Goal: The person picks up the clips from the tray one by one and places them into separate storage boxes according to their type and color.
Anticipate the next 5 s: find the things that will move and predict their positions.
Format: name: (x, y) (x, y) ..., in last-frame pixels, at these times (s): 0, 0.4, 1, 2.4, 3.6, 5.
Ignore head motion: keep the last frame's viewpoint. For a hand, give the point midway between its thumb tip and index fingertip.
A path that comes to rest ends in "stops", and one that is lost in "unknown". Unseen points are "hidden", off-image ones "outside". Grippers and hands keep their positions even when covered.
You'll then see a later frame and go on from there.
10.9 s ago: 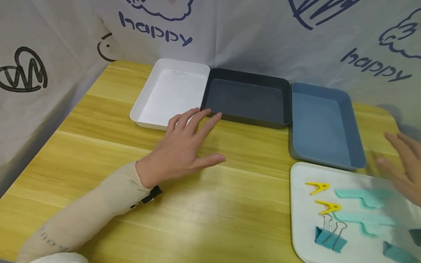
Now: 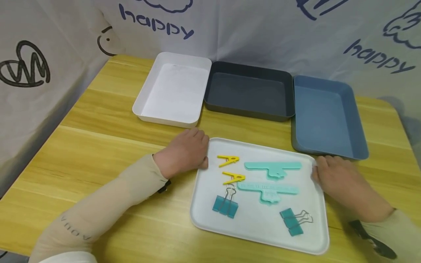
large flat white tray: (261, 194) (251, 193) (242, 188) stops
left hand: (200, 151) (192, 150) (185, 146) (183, 146) (183, 145) (198, 144)
right hand: (312, 165) (305, 164) (297, 164) (294, 162) (298, 159) (292, 160)

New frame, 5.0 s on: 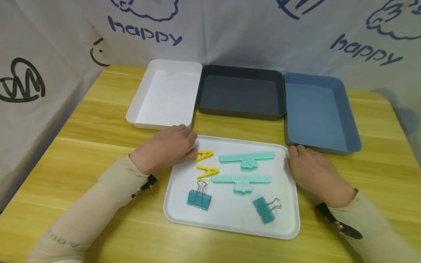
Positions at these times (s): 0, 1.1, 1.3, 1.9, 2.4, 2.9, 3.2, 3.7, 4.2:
left hand: (191, 146) (210, 140) (211, 142) (211, 151) (209, 153) stops
right hand: (285, 157) (287, 157) (291, 156) (306, 127) (323, 117) (328, 113) (332, 115) (331, 117) (331, 120)

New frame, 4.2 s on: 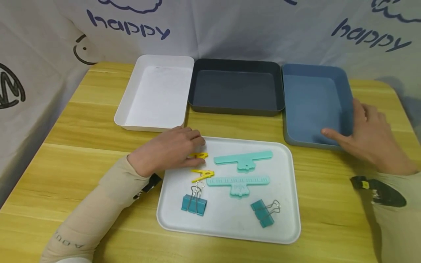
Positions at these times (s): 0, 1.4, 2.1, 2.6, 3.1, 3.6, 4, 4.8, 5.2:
yellow plastic clothespin: (201, 156) (201, 157) (201, 157) (201, 159) (201, 158) (200, 158) (200, 157) (200, 151) (199, 147)
left hand: (201, 154) (203, 161) (202, 163) (203, 164) (201, 158) (200, 158) (197, 156) (197, 151) (195, 148)
right hand: (332, 114) (333, 120) (329, 121) stops

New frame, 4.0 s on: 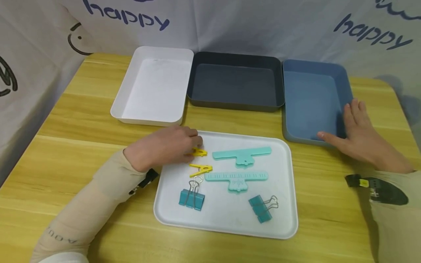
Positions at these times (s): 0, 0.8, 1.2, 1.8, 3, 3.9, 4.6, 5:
yellow plastic clothespin: (199, 153) (199, 146) (199, 142) (198, 136) (184, 112) (163, 99) (157, 98) (153, 98)
left hand: (196, 151) (195, 146) (194, 143) (192, 139) (181, 117) (162, 105) (157, 104) (153, 104)

